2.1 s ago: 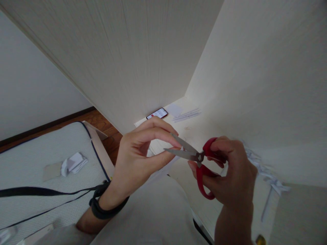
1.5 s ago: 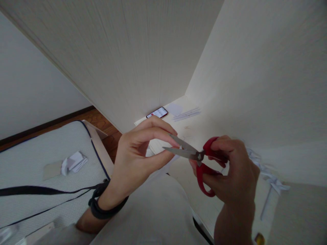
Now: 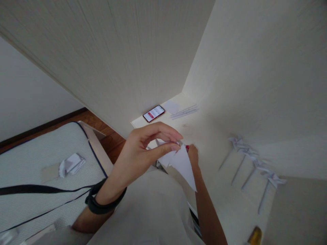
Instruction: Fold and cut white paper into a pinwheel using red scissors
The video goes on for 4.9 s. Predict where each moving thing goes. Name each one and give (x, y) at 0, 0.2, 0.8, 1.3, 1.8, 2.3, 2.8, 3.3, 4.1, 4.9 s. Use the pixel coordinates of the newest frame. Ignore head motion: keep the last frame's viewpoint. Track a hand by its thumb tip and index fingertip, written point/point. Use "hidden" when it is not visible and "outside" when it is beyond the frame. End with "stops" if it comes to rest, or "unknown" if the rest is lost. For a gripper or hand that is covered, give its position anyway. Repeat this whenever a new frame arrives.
white paper square with diagonal slits: (179, 161) (174, 166) (172, 163) (170, 165) (171, 161) (174, 158) (170, 163) (140, 137) (162, 158) (161, 168)
left hand: (182, 144)/(182, 143) (181, 145)/(182, 144) (178, 145)/(178, 145) (174, 145)/(174, 131) (172, 145)/(174, 132) (181, 165)/(180, 134) (176, 155)/(176, 133) (140, 126)/(132, 122) (163, 142)/(163, 142) (171, 144)/(171, 147)
right hand: (183, 147)/(186, 143) (183, 146)/(187, 143) (185, 136)/(186, 133) (179, 143)/(174, 144) (179, 138)/(179, 143) (176, 137)/(176, 141) (179, 133)/(176, 137) (170, 141)/(168, 134) (174, 136)/(172, 139) (176, 138)/(175, 142)

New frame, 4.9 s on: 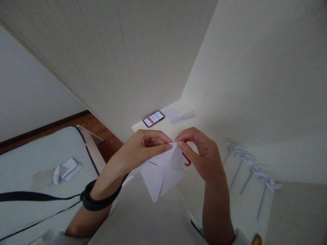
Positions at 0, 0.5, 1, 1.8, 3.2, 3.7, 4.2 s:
white paper square with diagonal slits: (165, 169) (163, 169) (164, 173) (164, 167) (170, 166) (167, 175) (167, 180)
left hand: (173, 146)/(173, 150) (174, 144)/(175, 151) (173, 144)/(175, 149) (172, 149)/(174, 154) (176, 147)/(174, 154) (176, 155)/(173, 161) (178, 160)/(174, 165)
right hand: (178, 141)/(177, 144) (178, 144)/(175, 146) (181, 144)/(171, 147) (180, 146)/(176, 146) (177, 145)/(180, 151) (178, 150)/(178, 151) (176, 156)/(178, 156)

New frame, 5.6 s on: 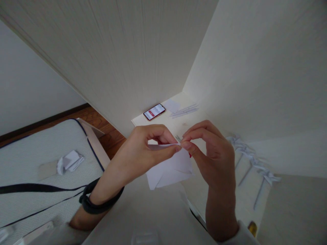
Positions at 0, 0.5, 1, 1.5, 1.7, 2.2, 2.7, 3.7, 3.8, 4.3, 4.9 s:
white paper square with diagonal slits: (169, 167) (172, 172) (169, 194) (173, 186) (175, 186) (177, 184) (173, 183) (174, 180) (175, 180) (178, 176) (179, 181)
left hand: (181, 147)/(175, 153) (182, 155)/(176, 157) (186, 171)/(181, 171) (186, 164)/(183, 161) (186, 162)/(186, 158) (189, 164)/(189, 160) (188, 153)/(184, 156) (185, 150)/(185, 155) (185, 150)/(185, 155) (186, 149)/(187, 154) (190, 151)/(192, 152)
right hand: (181, 139)/(183, 145) (180, 150)/(183, 149) (189, 166)/(187, 168) (187, 155)/(185, 159) (188, 156)/(187, 159) (192, 156)/(189, 160) (188, 152)/(189, 155) (186, 147)/(189, 149) (186, 147)/(189, 149) (188, 147)/(190, 150) (189, 146)/(193, 148)

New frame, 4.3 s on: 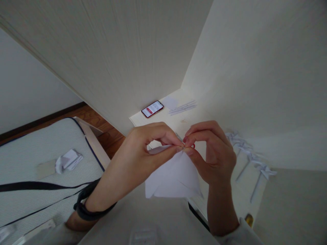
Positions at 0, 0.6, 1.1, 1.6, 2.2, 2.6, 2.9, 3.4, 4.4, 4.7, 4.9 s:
red-handled scissors: (183, 143) (183, 143) (183, 143) (183, 143) (183, 143) (183, 139) (193, 130) (197, 148) (192, 149) stops
white paper square with diagonal slits: (173, 174) (173, 179) (168, 174) (169, 176) (163, 154) (164, 153) (165, 153) (154, 171) (157, 177) (153, 177) (151, 177)
left hand: (181, 146)/(183, 152) (185, 149)/(187, 149) (180, 146)/(184, 147) (179, 144)/(181, 148) (180, 133)/(177, 137) (183, 134)/(179, 139) (183, 135)/(181, 139) (176, 143)/(179, 143) (169, 143)/(177, 147) (167, 143)/(175, 147) (166, 143)/(174, 148)
right hand: (183, 144)/(185, 147) (185, 143)/(188, 146) (182, 143)/(186, 146) (184, 142)/(184, 145) (183, 141)/(186, 137) (183, 138)/(185, 135) (187, 136)/(191, 131) (182, 152)/(205, 146) (180, 153)/(200, 145) (179, 151)/(198, 146) (176, 153)/(198, 147)

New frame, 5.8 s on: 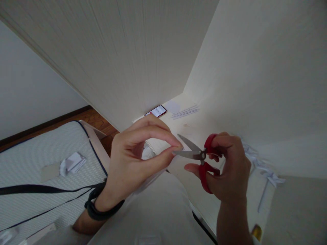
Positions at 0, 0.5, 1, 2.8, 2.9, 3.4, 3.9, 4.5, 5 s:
red-handled scissors: (202, 155) (197, 155) (196, 154) hidden (189, 146) (199, 151) stops
white paper square with diagonal slits: (153, 177) (152, 177) (151, 177) (179, 165) (178, 166) (174, 161) (176, 164) (175, 165) (176, 144)
left hand: (179, 145)/(183, 149) (176, 145)/(183, 150) (175, 146)/(182, 150) (184, 141)/(185, 139) (184, 141)/(184, 138) (182, 141)/(181, 131) (180, 138)/(180, 128) (177, 141)/(180, 130) (176, 141)/(174, 126)

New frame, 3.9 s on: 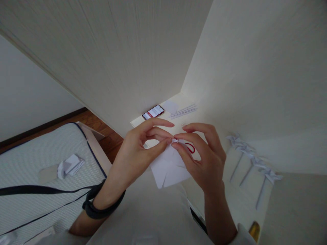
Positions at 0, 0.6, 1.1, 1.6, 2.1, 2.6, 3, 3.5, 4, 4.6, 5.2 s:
white paper square with diagonal slits: (170, 164) (170, 165) (171, 144) (171, 139) (167, 135) (168, 138) (166, 139) (164, 138) (163, 133) (164, 133) (171, 133)
left hand: (174, 138)/(174, 127) (172, 141)/(175, 130) (170, 140)/(169, 126) (174, 139)/(171, 127) (169, 133)/(164, 125) (170, 137)/(164, 130) (170, 136)/(165, 129) (168, 138)/(165, 124) (167, 132)/(164, 120) (169, 135)/(165, 122) (174, 133)/(170, 122)
right hand: (176, 141)/(176, 140) (181, 138)/(180, 142) (197, 126)/(194, 132) (195, 118)/(192, 123) (197, 120)/(186, 123) (186, 126)/(177, 126) (180, 140)/(169, 127) (166, 136)/(168, 128) (172, 128)/(172, 127) (173, 126)/(174, 127) (176, 128)/(178, 129)

